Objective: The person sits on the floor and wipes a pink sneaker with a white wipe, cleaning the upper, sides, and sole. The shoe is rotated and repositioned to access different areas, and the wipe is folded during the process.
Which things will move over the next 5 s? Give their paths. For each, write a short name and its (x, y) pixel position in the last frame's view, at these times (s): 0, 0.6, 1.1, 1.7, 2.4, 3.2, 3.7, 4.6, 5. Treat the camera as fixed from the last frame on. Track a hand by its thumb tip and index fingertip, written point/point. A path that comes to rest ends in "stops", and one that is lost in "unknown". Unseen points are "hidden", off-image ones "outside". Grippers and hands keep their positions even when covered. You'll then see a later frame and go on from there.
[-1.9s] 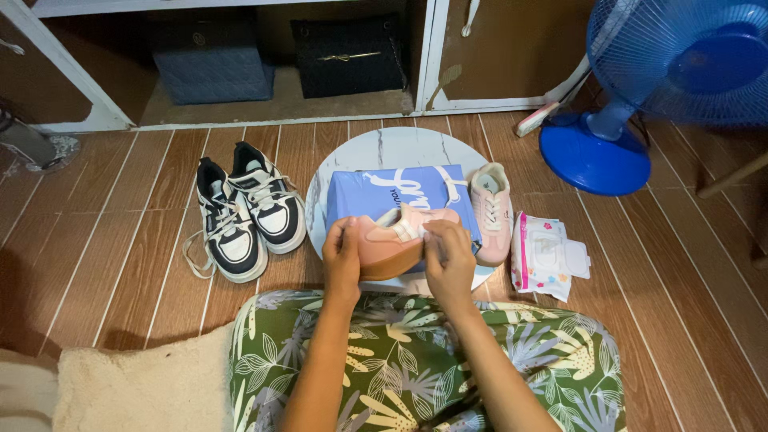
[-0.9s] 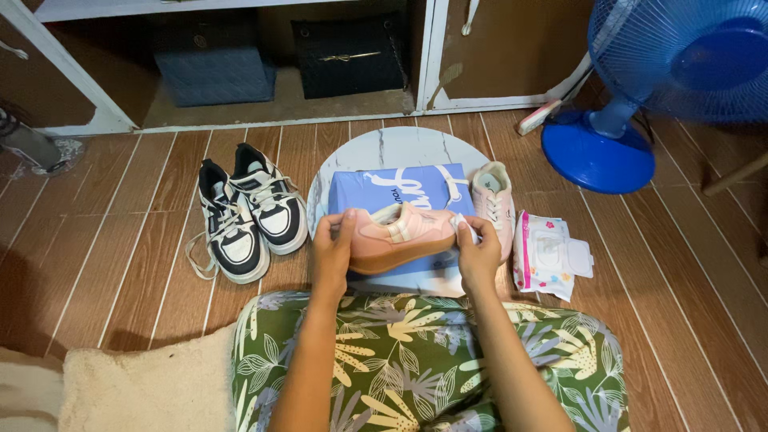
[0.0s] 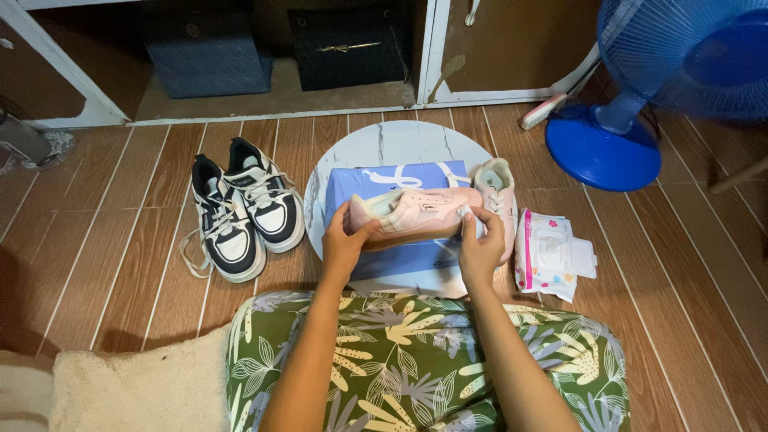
pink sneaker: (414, 216) (414, 217) (413, 220) (413, 226) (407, 229) (404, 228) (411, 229) stops
white wipe: (464, 214) (467, 221) (468, 231) (467, 232) (441, 229) (407, 224) (417, 232) (433, 245) (389, 246)
left hand: (377, 222)/(352, 201) (377, 232)/(348, 204) (371, 236)/(343, 218) (372, 242)/(344, 218) (367, 235)/(349, 223) stops
right hand: (469, 215)/(472, 212) (470, 224)/(473, 221) (472, 231)/(474, 228) (474, 234)/(478, 232) (418, 228)/(417, 219) (409, 228)/(408, 220) (432, 229)/(430, 221) (433, 245)/(435, 239) (393, 255)/(394, 247)

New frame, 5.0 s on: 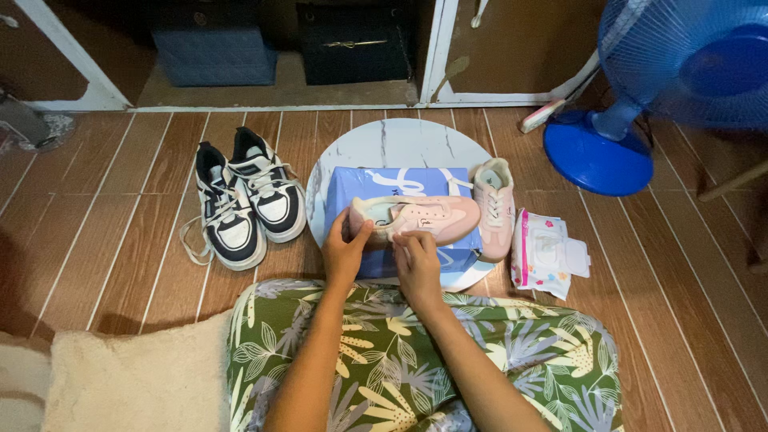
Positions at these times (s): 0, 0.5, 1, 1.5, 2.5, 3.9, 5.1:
white wipe: (394, 236) (408, 230) (401, 227) (413, 233) (430, 237) (436, 213) hidden
right hand: (397, 246)/(398, 238) (406, 238)/(409, 233) (401, 239)/(403, 230) (410, 241)/(412, 235) (428, 240)/(430, 233) (441, 216)/(445, 210) (433, 216)/(434, 211)

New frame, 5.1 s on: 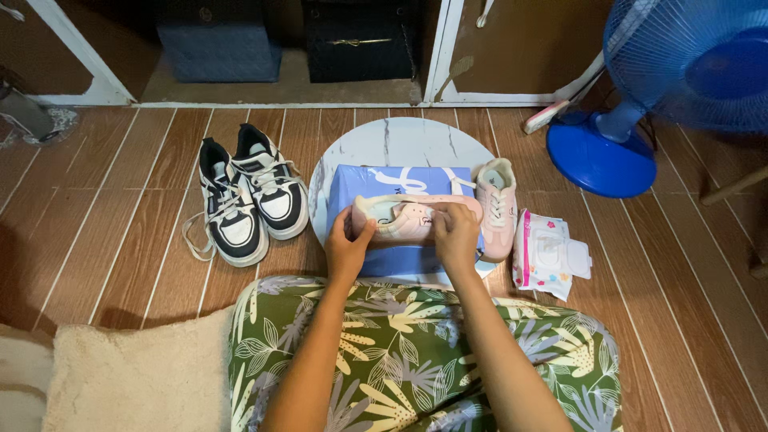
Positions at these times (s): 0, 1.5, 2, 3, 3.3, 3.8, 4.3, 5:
white wipe: hidden hidden hidden (450, 223) (449, 226) (463, 212) (459, 212) (439, 239)
right hand: (436, 214)/(437, 208) (437, 215)/(438, 209) (422, 217)/(420, 211) (451, 225)/(452, 216) (451, 232)/(452, 223) (467, 217)/(468, 210) (460, 218)/(461, 211) (435, 237)/(438, 229)

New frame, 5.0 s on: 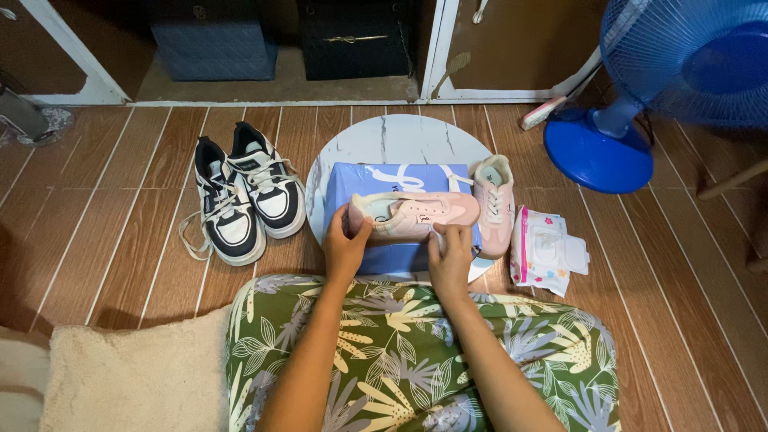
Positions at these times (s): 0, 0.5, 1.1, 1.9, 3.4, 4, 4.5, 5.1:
white wipe: (437, 238) (449, 233) (433, 228) (422, 238) (411, 221) (404, 232) (439, 214) (463, 212)
right hand: (433, 236)/(436, 228) (447, 233)/(449, 225) (428, 226)/(431, 217) (419, 238)/(425, 231) (407, 221)/(409, 211) (399, 236)/(399, 222) (440, 215)/(440, 206) (463, 214)/(465, 206)

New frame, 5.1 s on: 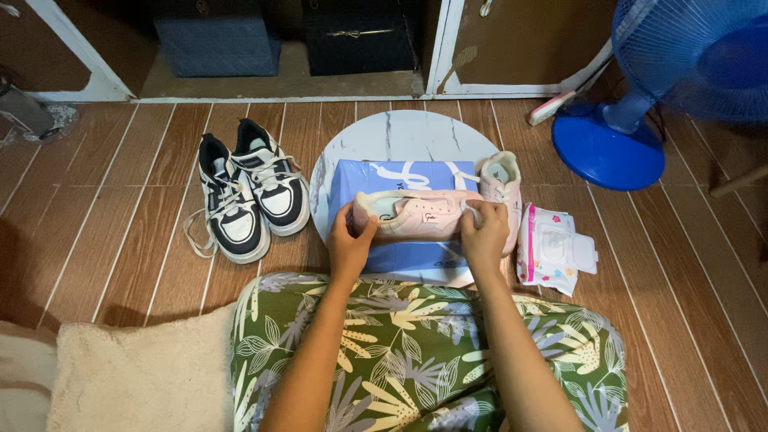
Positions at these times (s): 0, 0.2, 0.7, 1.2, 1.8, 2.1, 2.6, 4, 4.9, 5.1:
white wipe: (468, 210) (464, 217) (447, 230) (447, 236) (467, 214) (462, 217) (444, 234) (449, 236) (462, 216) (461, 222)
right hand: (468, 212)/(470, 204) (463, 216)/(464, 208) (445, 229)/(447, 222) (445, 235)/(443, 228) (467, 214)/(466, 207) (461, 219)/(461, 212) (441, 233)/(443, 225) (448, 237)/(448, 228) (460, 217)/(461, 212) (458, 220)/(459, 215)

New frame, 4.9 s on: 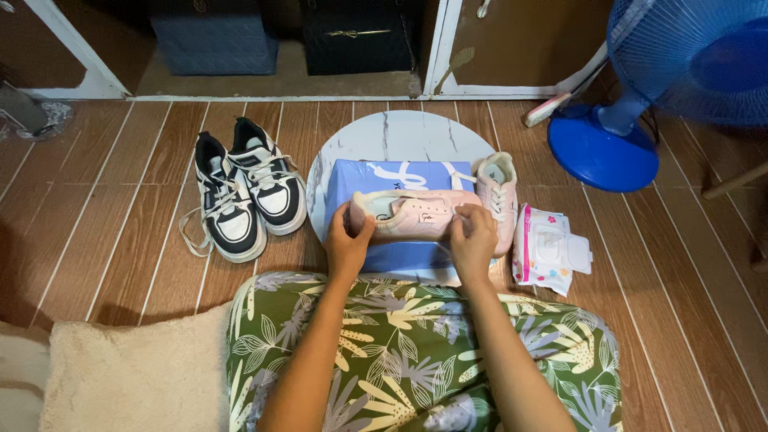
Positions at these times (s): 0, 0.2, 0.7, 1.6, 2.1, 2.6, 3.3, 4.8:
white wipe: (460, 216) (459, 222) (447, 233) (466, 220) (445, 242) (437, 243) (470, 219) (461, 236)
right hand: (458, 218)/(459, 212) (456, 220)/(457, 215) (443, 231)/(445, 225) (468, 222)/(472, 218) (444, 239)/(450, 234) (437, 247)/(438, 239) (471, 221)/(472, 215) (462, 235)/(468, 227)

